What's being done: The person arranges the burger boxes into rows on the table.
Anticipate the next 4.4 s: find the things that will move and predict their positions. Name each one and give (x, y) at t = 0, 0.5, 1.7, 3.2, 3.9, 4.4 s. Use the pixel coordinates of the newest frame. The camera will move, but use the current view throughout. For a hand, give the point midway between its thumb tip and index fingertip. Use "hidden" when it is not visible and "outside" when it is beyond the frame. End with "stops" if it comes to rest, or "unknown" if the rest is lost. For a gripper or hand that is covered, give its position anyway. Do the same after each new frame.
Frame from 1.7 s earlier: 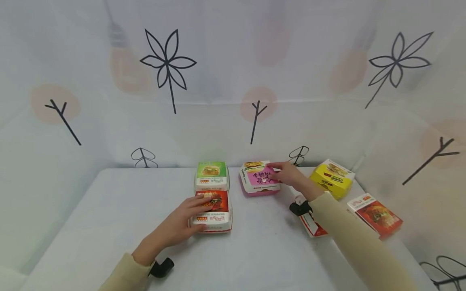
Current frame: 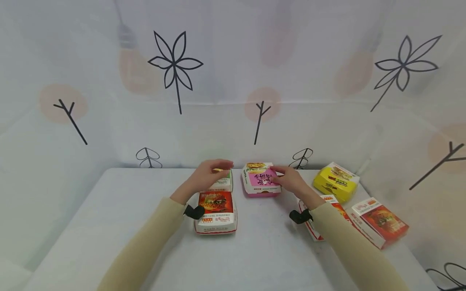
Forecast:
left hand: (237, 169) (252, 166) (257, 175) (264, 177) stops

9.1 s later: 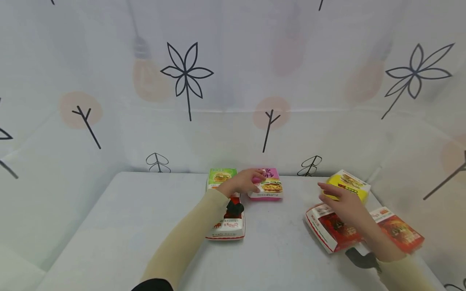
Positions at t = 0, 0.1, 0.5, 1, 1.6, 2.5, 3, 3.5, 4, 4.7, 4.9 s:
red and white burger box: (334, 227) (334, 227) (334, 227) (334, 227) (330, 227) (297, 224) (281, 223) stops
right hand: (325, 191) (331, 192) (345, 198) (349, 210) (344, 216) (310, 215) (295, 215) stops

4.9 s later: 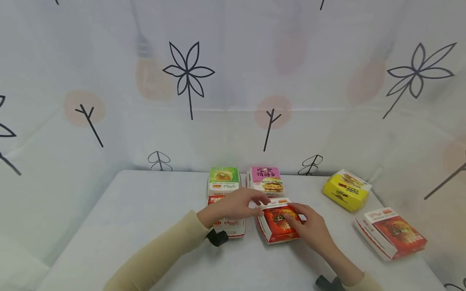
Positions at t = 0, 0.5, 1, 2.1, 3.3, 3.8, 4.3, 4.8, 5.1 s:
left hand: (273, 209) (275, 211) (277, 218) (278, 221) (278, 218) (283, 221) (288, 224) stops
right hand: (293, 212) (293, 211) (296, 212) (293, 212) (296, 217) (299, 219) (296, 218) (294, 208) (293, 209)

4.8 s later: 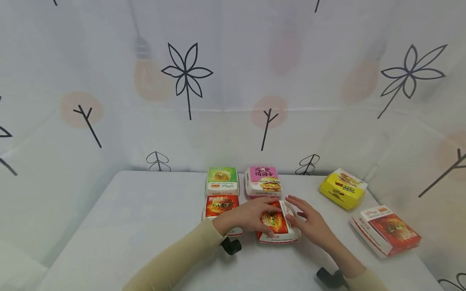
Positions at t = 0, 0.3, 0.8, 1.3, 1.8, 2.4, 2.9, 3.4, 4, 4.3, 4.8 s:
left hand: (285, 224) (285, 224) (282, 226) (278, 225) (276, 223) (280, 227) (281, 230) (282, 234) (278, 230) stops
right hand: (292, 207) (291, 208) (293, 214) (291, 215) (290, 217) (288, 221) (288, 223) (288, 228) (289, 229) (288, 225) (287, 224)

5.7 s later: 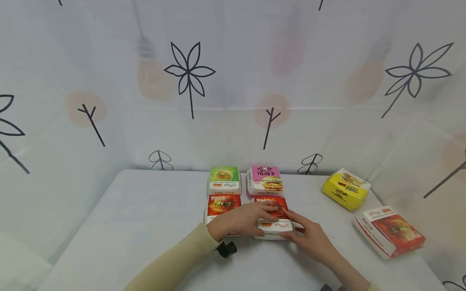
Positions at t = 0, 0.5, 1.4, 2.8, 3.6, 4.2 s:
yellow burger box: (347, 189) (347, 189) (347, 189) hidden (322, 190) (313, 189)
right hand: (288, 222) (292, 221) (346, 181) unknown

